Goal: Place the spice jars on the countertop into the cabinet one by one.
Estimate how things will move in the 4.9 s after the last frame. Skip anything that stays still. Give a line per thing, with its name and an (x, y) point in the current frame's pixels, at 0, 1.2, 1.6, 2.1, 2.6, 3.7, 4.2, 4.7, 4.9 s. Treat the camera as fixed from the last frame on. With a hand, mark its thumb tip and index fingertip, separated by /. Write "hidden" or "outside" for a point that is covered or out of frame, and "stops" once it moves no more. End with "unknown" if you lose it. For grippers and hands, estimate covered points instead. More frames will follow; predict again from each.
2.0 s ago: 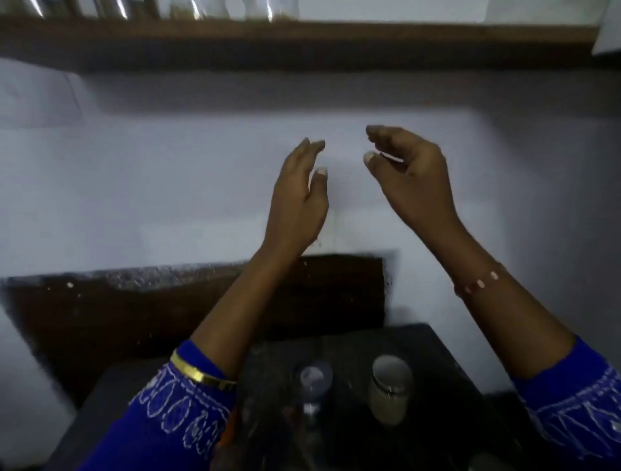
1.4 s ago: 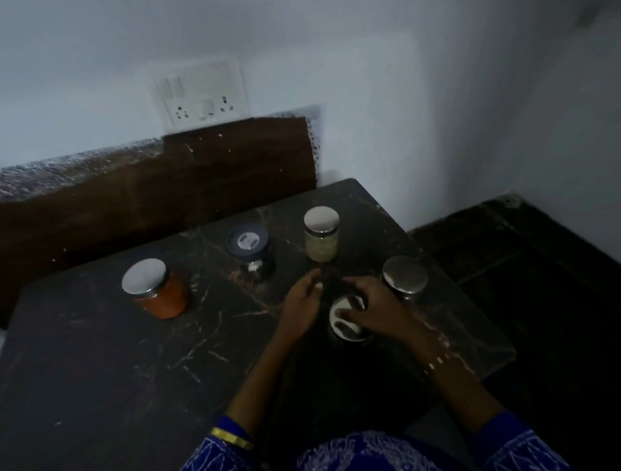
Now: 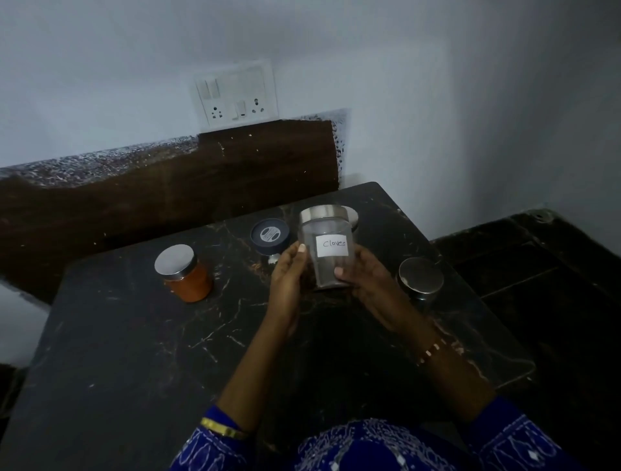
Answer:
steel-lidded cloves jar: (327, 247) outside outside outside outside hidden hidden hidden hidden
steel-lidded black pepper jar: (418, 286) (418, 286) (418, 286) (418, 286) (418, 286) (418, 286) (410, 285) (386, 259) (378, 244)
left hand: (303, 249)/(310, 244) outside outside outside outside (368, 133)/(371, 107) (392, 269)/(394, 252) (354, 253)/(367, 261) (354, 236)/(377, 248)
right hand: (334, 272)/(333, 247) outside outside outside outside (403, 179)/(416, 152) (398, 297)/(427, 257) (411, 245)/(402, 232) (400, 227)/(394, 218)

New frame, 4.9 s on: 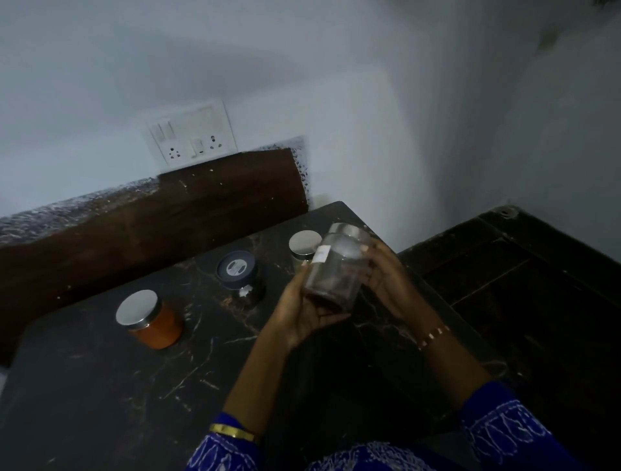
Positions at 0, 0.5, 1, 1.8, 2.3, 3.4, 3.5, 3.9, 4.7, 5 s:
steel-lidded black pepper jar: (339, 266) (303, 224) outside outside outside hidden hidden hidden hidden hidden
steel-lidded jar of green fennel: (304, 252) (304, 252) (304, 252) (304, 252) (304, 252) (304, 252) (304, 252) (310, 253) (304, 276) (313, 270)
left hand: (310, 263)/(334, 272) (292, 237)/(295, 226) outside outside outside (276, 127)/(267, 101) (286, 168)/(277, 145) (304, 259)/(295, 244) (274, 276)/(286, 278) (291, 268)/(313, 271)
right hand: (355, 248)/(350, 239) (317, 224)/(310, 214) outside outside outside (322, 139)/(328, 107) (328, 177)/(334, 150) (304, 262)/(303, 226) (310, 263)/(310, 243) (323, 243)/(317, 234)

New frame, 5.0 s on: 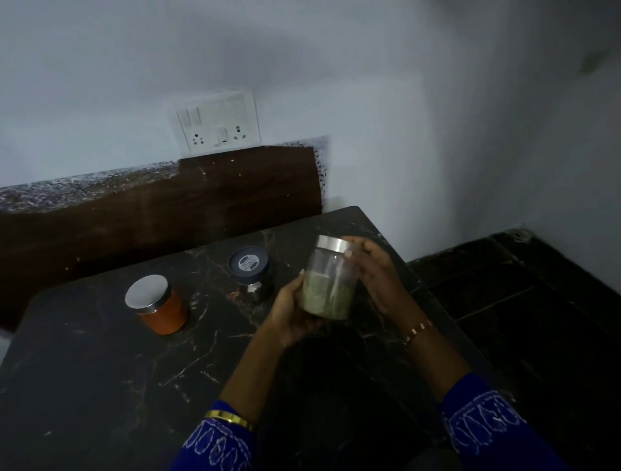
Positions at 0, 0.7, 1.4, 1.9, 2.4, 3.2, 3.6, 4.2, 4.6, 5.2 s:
steel-lidded jar of green fennel: (330, 278) (335, 260) outside outside outside outside outside stops
left hand: (306, 273)/(329, 278) (303, 263)/(323, 260) outside outside outside outside outside (219, 178)/(217, 158) (224, 264)/(219, 251) (230, 278)/(231, 267)
right hand: (343, 251)/(338, 241) (343, 259)/(348, 244) outside outside outside outside outside (267, 182)/(267, 162) (243, 283)/(249, 244) (260, 284)/(270, 269)

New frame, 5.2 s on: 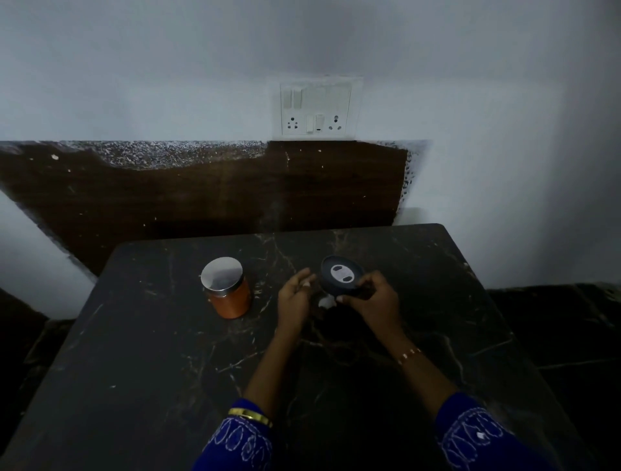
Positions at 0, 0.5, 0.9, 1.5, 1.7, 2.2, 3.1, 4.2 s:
grey-lidded black pepper jar: (339, 284) (369, 267) (436, 259) (532, 137) outside hidden outside outside
left hand: (308, 282)/(309, 270) (337, 265)/(361, 266) (397, 262)/(404, 255) (503, 138)/(500, 134) outside unknown
right hand: (339, 298)/(355, 285) (403, 265)/(406, 242) (450, 254)/(442, 240) (552, 136)/(535, 116) outside unknown

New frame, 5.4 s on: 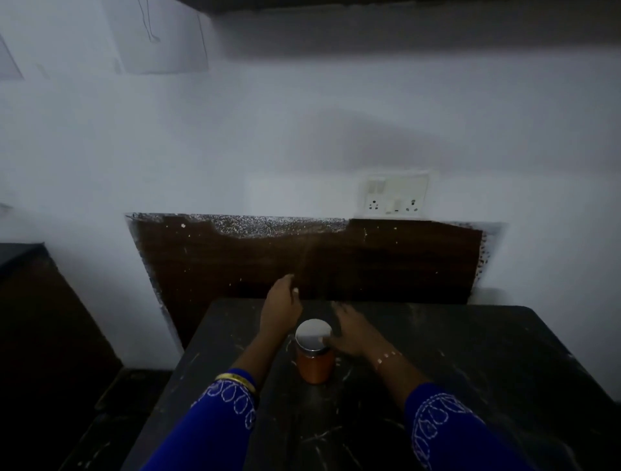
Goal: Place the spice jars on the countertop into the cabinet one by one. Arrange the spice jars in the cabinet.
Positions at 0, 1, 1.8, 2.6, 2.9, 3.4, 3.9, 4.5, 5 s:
steel-lidded jar of red chilli powder: (314, 352) (329, 309) (524, 177) outside outside outside outside outside outside
left hand: (295, 289)/(291, 273) (313, 292)/(327, 298) (513, 174)/(482, 174) outside outside outside outside outside outside
right hand: (321, 338)/(333, 299) (338, 294)/(342, 267) (532, 169)/(542, 151) outside outside outside outside outside outside

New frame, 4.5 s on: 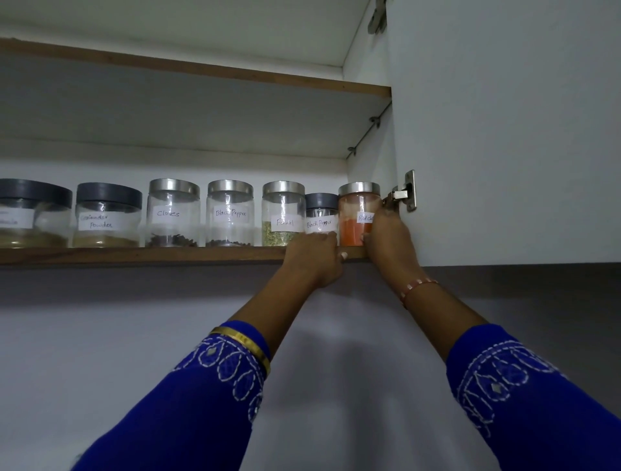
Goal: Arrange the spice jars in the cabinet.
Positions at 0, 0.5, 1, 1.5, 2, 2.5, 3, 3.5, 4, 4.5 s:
left hand: (344, 250)/(330, 242) (310, 249)/(299, 229) (284, 249)/(278, 233) (126, 257)/(137, 241) outside outside outside outside outside outside
right hand: (372, 229)/(378, 214) (325, 230)/(327, 220) (297, 245)/(299, 245) (181, 226)/(186, 210) outside outside outside outside outside outside

